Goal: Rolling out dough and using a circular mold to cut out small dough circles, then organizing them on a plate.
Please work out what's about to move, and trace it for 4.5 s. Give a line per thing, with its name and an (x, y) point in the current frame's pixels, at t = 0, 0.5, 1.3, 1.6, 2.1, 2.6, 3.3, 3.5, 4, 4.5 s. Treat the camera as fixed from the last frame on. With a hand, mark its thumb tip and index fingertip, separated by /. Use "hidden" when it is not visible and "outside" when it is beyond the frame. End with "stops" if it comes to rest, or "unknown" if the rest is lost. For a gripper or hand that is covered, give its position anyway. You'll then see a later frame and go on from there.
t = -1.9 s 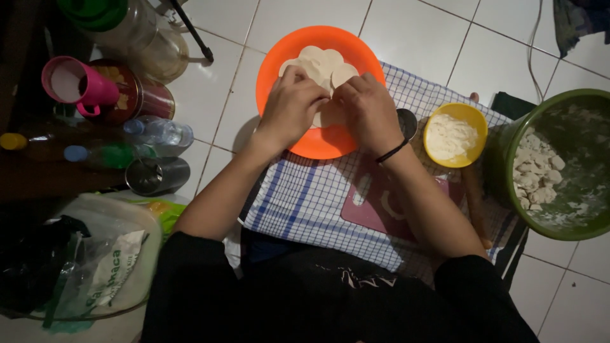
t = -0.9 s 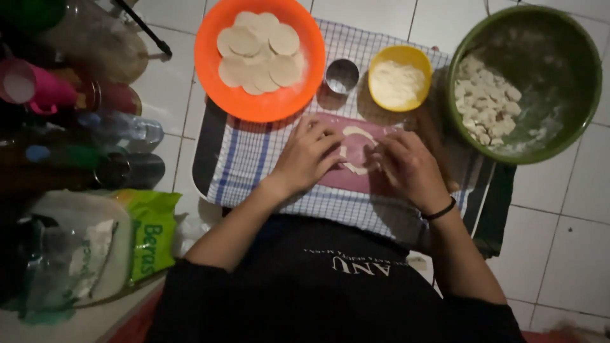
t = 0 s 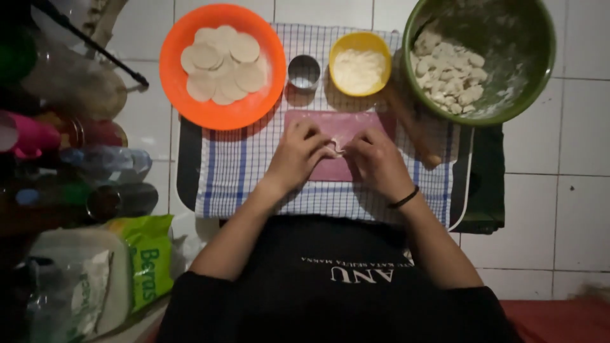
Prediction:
pale dough scrap: (336, 148) (339, 145) (343, 143) (346, 143) (346, 144) (348, 146) (352, 139) (349, 143) (356, 135) (359, 145)
left hand: (335, 155)/(329, 143) (336, 154)/(335, 146) (334, 147)/(334, 136) (334, 143)/(334, 135) (332, 141)/(334, 136) (330, 138)/(332, 136) stops
right hand: (354, 154)/(346, 151) (341, 154)/(336, 144) (348, 134)/(344, 122) (349, 138)/(340, 127) (341, 144)/(338, 141) (348, 142)/(341, 138) (349, 137)/(344, 127) (345, 140)/(340, 141) (346, 136)/(342, 116) (351, 139)/(344, 145)

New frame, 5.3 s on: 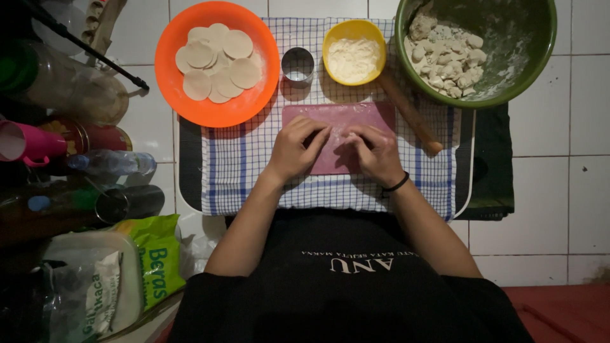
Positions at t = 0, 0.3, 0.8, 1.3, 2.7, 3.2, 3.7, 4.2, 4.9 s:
right hand: (344, 136)/(343, 135) (346, 137)/(341, 140) (351, 126)/(342, 110) (362, 122)/(350, 114) (336, 139)/(341, 132) (346, 135)/(340, 133) (341, 140)/(335, 128) (337, 141)/(336, 121) (336, 141)/(334, 124)

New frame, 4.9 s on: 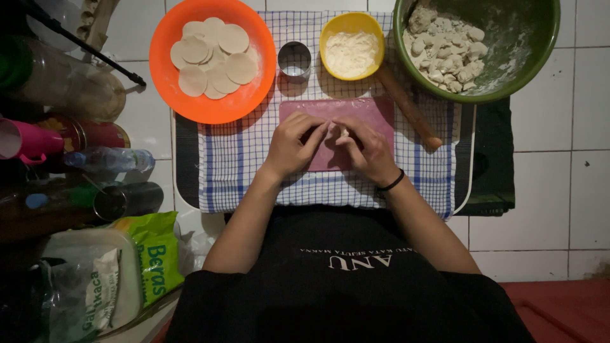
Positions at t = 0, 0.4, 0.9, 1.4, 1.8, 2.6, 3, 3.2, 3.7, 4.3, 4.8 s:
pale dough scrap: (344, 132) (343, 131) (347, 138) (343, 134) (343, 134) (351, 124) (350, 125) (350, 132) (367, 119) (362, 120) (363, 123)
right hand: (335, 138)/(333, 120) (332, 139)/(334, 122) (341, 136)/(338, 137) (340, 133)/(331, 123) (340, 135)/(335, 126) (352, 124)/(339, 109) (344, 127)/(340, 117) (343, 132)/(341, 129) (366, 118)/(355, 109) (355, 118)/(352, 106) (355, 119)/(349, 118)

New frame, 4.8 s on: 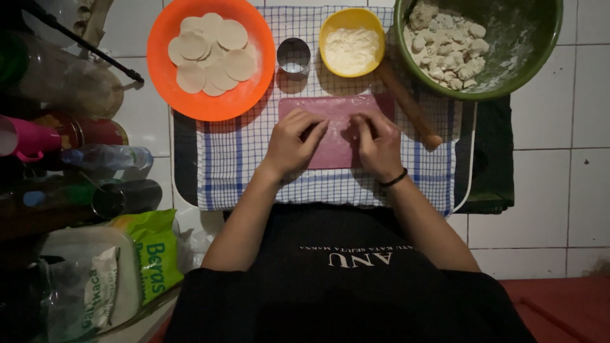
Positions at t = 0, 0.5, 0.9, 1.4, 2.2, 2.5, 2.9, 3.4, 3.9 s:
pale dough scrap: (363, 121) (363, 116) (351, 125) (345, 121) (344, 131) (341, 128) (347, 129) (352, 122) (345, 135)
right hand: (355, 117)/(349, 116) (359, 115)/(355, 92) (348, 125)/(340, 115) (340, 127)/(338, 107) (346, 133)/(338, 129) (336, 129)/(333, 121) (346, 130)/(340, 128) (343, 128)/(346, 115) (351, 138)/(338, 136)

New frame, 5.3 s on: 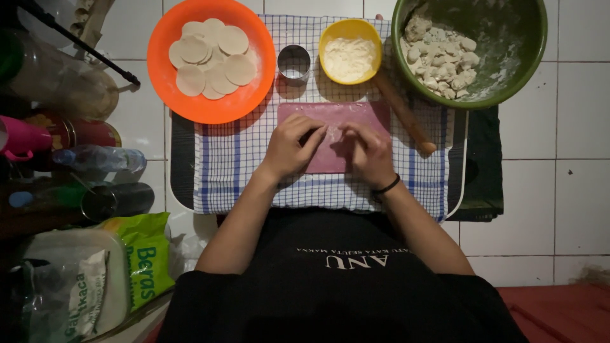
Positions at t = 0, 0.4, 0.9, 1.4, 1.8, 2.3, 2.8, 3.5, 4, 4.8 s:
pale dough scrap: (351, 132) (353, 126) (352, 136) (352, 117) (345, 131) (346, 143) (341, 135) (347, 135) (343, 131) (349, 131)
right hand: (353, 130)/(338, 126) (344, 127)/(343, 109) (347, 133)/(341, 139) (355, 125)/(356, 92) (338, 135)/(337, 122) (341, 141)/(337, 141) (333, 140)/(331, 123) (345, 132)/(337, 133) (332, 139)/(334, 124) (344, 130)/(336, 116)

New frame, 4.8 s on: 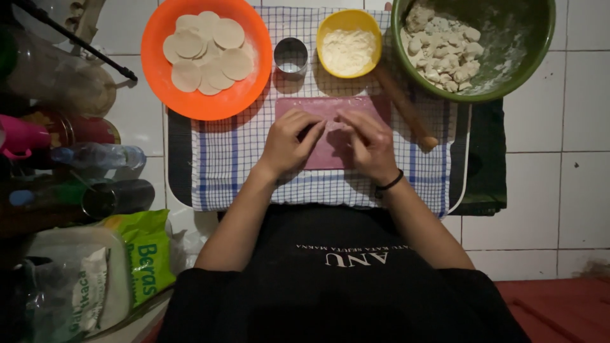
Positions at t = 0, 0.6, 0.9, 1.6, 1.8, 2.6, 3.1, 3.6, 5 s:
pale dough scrap: (349, 127) (349, 137) (347, 133) (384, 153) (392, 133) (458, 59) hidden hidden hidden
ragged lump of dough: hidden hidden hidden hidden hidden hidden (411, 35) (411, 35) (425, 26)
left hand: (324, 125)/(324, 124) (323, 126)/(325, 125) (325, 127)/(326, 126) (325, 126)/(326, 126) (328, 127)/(328, 127) (358, 118)/(367, 104) (409, 23)/(421, 2) (404, 28)/outside (413, 49)/(403, 30)
right hand: (345, 126)/(336, 112) (348, 133)/(335, 137) (347, 133)/(336, 130) (382, 154)/(371, 148) (389, 132)/(381, 129) (451, 70)/(459, 49) (425, 51)/(427, 23) (402, 49)/(402, 37) (446, 33)/(448, 15)

